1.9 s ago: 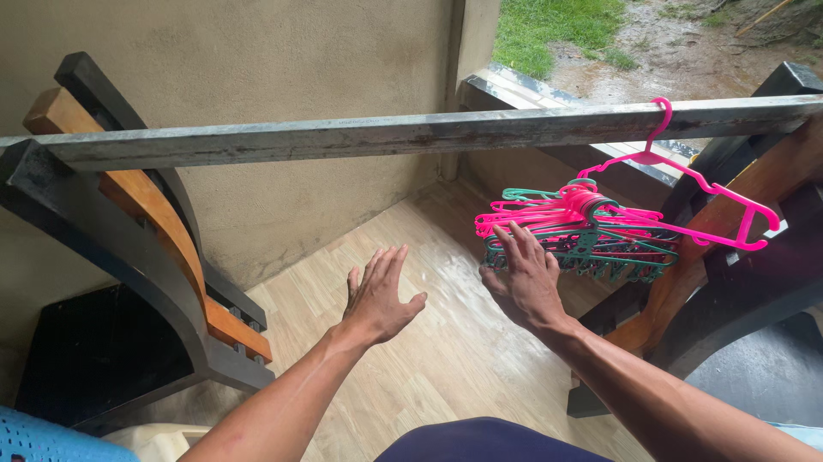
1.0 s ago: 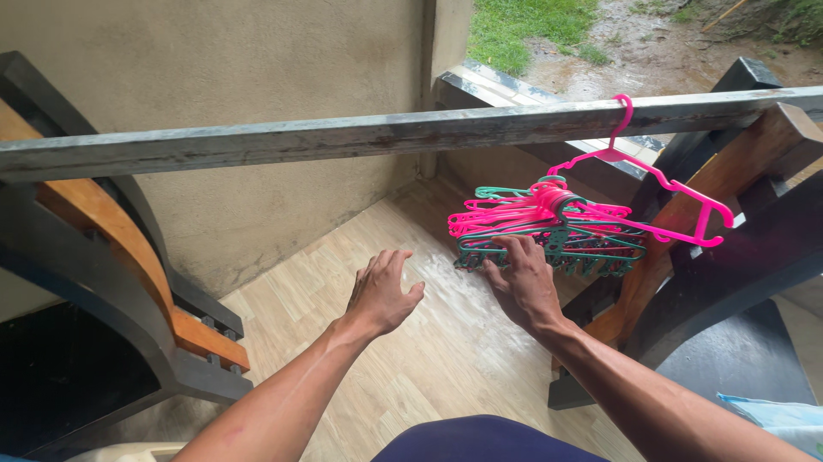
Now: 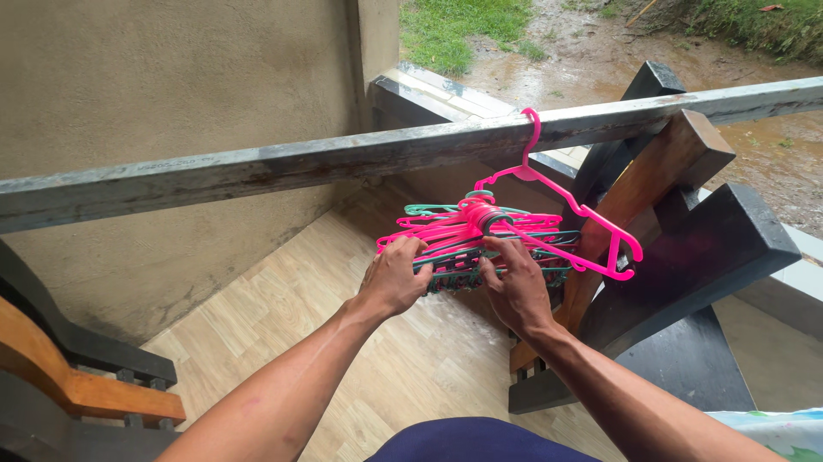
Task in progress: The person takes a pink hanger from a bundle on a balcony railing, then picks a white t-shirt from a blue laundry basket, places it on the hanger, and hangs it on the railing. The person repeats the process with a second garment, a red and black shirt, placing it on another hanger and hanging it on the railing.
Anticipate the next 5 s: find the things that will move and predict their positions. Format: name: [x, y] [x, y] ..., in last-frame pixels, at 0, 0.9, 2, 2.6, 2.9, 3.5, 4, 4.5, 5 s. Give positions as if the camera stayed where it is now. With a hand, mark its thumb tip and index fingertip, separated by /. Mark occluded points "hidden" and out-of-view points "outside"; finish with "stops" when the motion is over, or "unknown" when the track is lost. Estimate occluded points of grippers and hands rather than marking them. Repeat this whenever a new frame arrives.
bundle of pink and green hangers: [478, 241] [474, 232] [457, 248] [460, 253] [456, 257] [452, 259] [453, 256] [458, 256] [450, 256]
left hand: [429, 265]/[423, 247] [458, 220]/[464, 202] [453, 231]/[457, 217] [454, 224]/[461, 215] [456, 218]/[455, 209] [456, 215]/[449, 216] [437, 228]/[433, 228] [427, 242]/[425, 241] [409, 247]/[403, 247]
right hand: [481, 260]/[483, 239] [486, 250]/[491, 224] [471, 228]/[485, 198] [474, 214]/[488, 217] [469, 218]/[481, 213] [465, 226]/[474, 211] stops

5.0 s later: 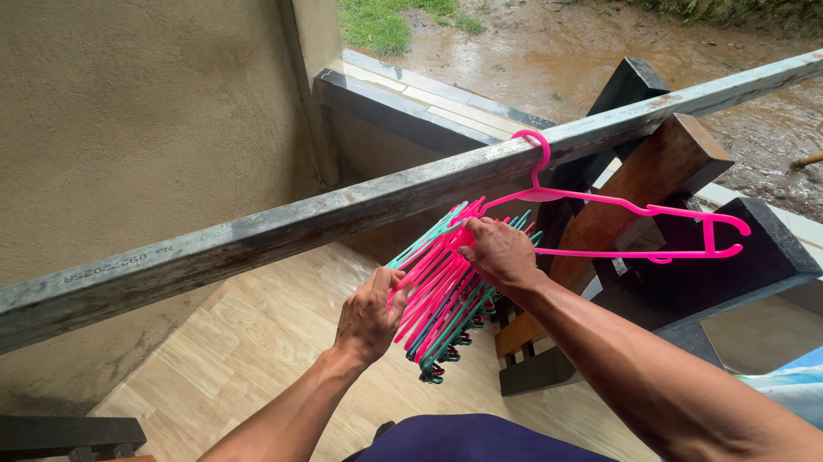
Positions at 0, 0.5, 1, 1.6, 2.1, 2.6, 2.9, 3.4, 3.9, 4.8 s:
pink plastic hanger: hidden hidden hidden [383, 337] [359, 305] [392, 299] [390, 300] [365, 308] [375, 311] [361, 323]
left hand: [407, 285]/[399, 284] [388, 294]/[376, 294] [388, 292]/[377, 296] [412, 311]/[407, 293] [384, 309]/[397, 275] [399, 298]/[399, 286] [391, 286]/[393, 281] [372, 280]/[374, 278] [358, 278]/[370, 284] [355, 280]/[365, 286]
right hand: [458, 251]/[467, 229] [460, 249]/[474, 232] [461, 250]/[471, 232] [462, 251]/[465, 232] [463, 256]/[465, 242] [462, 257]/[468, 234] [462, 256]/[466, 234] [455, 258]/[461, 239] stops

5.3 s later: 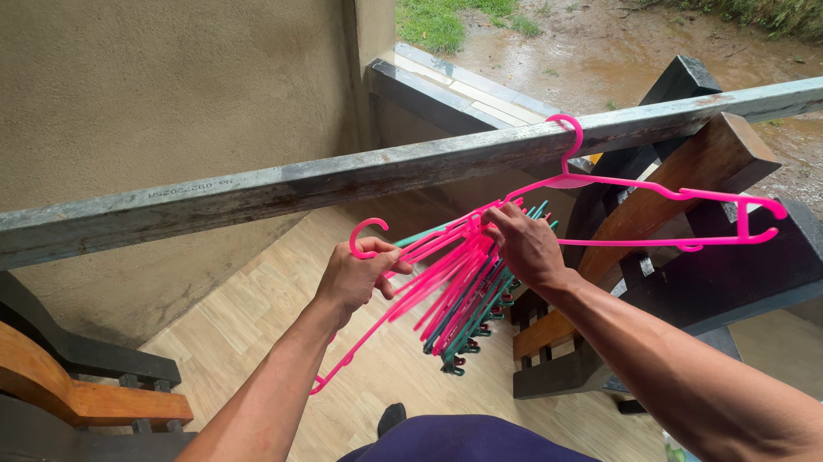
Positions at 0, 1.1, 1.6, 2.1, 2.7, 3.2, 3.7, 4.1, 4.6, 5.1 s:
bundle of pink and green hangers: [473, 280] [468, 267] [474, 267] [475, 260] [474, 255] [485, 258] [494, 260] stops
pink plastic hanger: [392, 289] [400, 285] [412, 286] [413, 282] [408, 274] [398, 277] [395, 281] [402, 282] [401, 278] [407, 266]
left hand: [393, 251]/[400, 259] [402, 251]/[408, 258] [419, 253]/[423, 260] [421, 248]/[428, 255] [411, 267]/[418, 250] [390, 260]/[409, 267] [376, 261]/[398, 267] [381, 266]/[396, 247] [395, 264]/[410, 263] [404, 270]/[412, 256]
right hand: [484, 230]/[488, 223] [482, 227]/[488, 218] [486, 221]/[491, 208] [487, 218]/[492, 206] [487, 220]/[496, 207] [476, 226]/[484, 210] [455, 248]/[447, 227] [446, 237]/[441, 241] [445, 239]/[440, 233] [450, 233]/[451, 223]

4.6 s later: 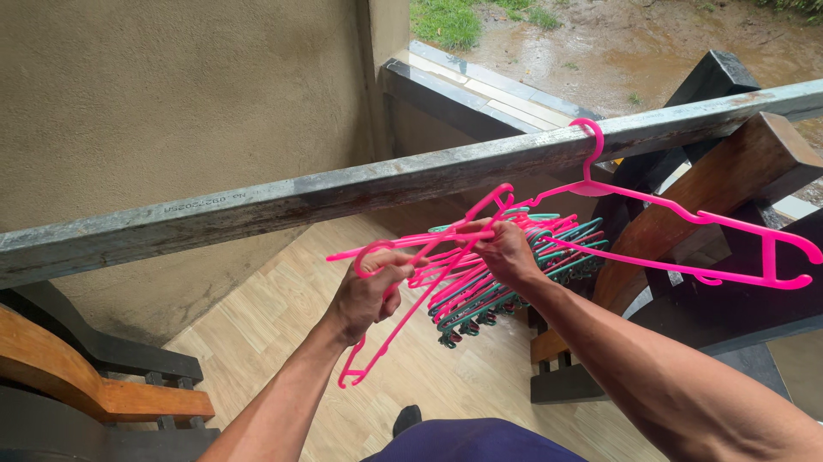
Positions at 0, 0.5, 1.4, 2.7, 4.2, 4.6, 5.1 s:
pink plastic hanger: [414, 280] [420, 268] [391, 331] [401, 376] [374, 389] [325, 442] outside
pink plastic hanger: [437, 241] [433, 242] [436, 232] [419, 301] [518, 275] [547, 287] [547, 287]
left hand: [408, 266]/[423, 265] [417, 272]/[425, 258] [391, 288]/[352, 237] [375, 329]/[378, 323] [337, 357]/[356, 368] [296, 425]/[307, 445] outside
right hand: [459, 240]/[454, 233] [464, 234]/[466, 224] [483, 232]/[476, 219] [468, 294]/[466, 288] [547, 289]/[557, 265] [419, 372]/[411, 361] outside

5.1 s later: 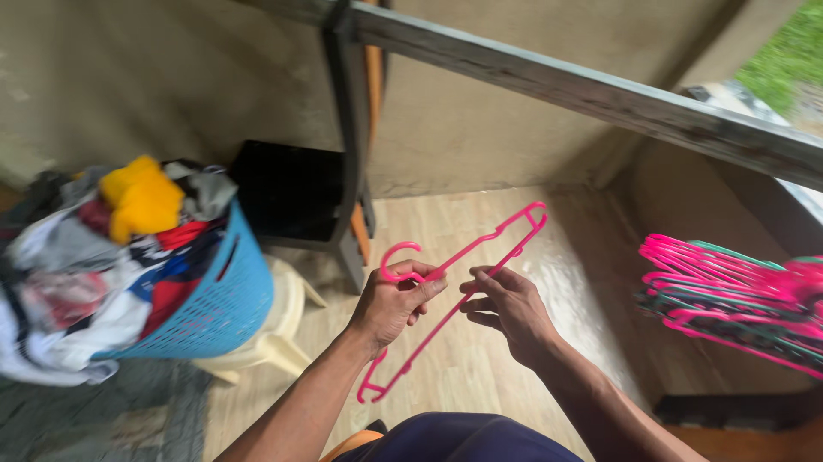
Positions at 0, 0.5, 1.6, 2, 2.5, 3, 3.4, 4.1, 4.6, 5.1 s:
pink plastic hanger: [444, 285] [310, 270] [157, 196] [95, 189] [44, 207] [87, 234] [126, 225] [108, 220] [104, 224] [113, 226]
white t-shirt with flag print: [105, 331] [105, 331] [105, 331] [105, 331] [105, 331] [105, 331] [115, 315] [129, 261] [159, 318] [119, 277]
left hand: [445, 282]/[442, 284] [255, 314]/[271, 320] [110, 232]/[124, 227] [39, 226]/[62, 224] outside/[10, 243] [46, 269]/[61, 270] [122, 290]/[65, 253] [94, 284]/[56, 258] [100, 289]/[41, 248] [105, 293]/[58, 255]
right hand: [483, 272]/[473, 271] [348, 256]/[343, 261] [218, 217]/[218, 225] [163, 235]/[192, 220] [162, 288]/[174, 279] [140, 304]/[149, 268] [118, 352]/[125, 322] [175, 221]/[184, 227] [161, 292]/[187, 275] [135, 253]/[150, 240]

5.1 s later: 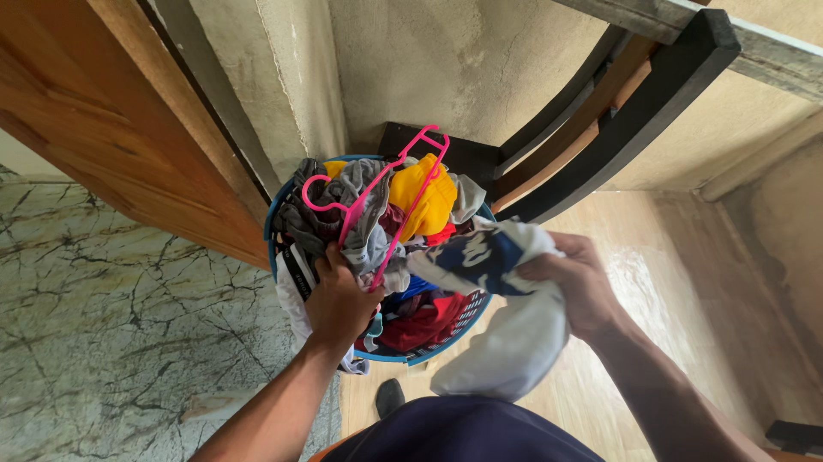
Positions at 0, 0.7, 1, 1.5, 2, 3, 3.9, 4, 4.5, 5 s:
white t-shirt with flag print: [504, 295] [560, 260] [605, 262] [681, 277] [664, 326] outside [810, 418] outside [818, 428] [743, 444]
left hand: [382, 290]/[333, 243] [391, 290]/[339, 246] [401, 282]/[385, 236] [454, 267]/[438, 227] [681, 339]/[653, 270] outside/[780, 367] [736, 396]/[689, 337] [779, 421]/[727, 369] [743, 363]/[727, 365] [693, 307]/[705, 321]
right hand: [526, 269]/[506, 250] [613, 216]/[566, 204] [669, 219]/[620, 188] [771, 229]/[708, 207] [727, 272]/[669, 259] outside/[801, 347] outside/[805, 331] outside/[805, 330] outside [737, 360]/[727, 330]

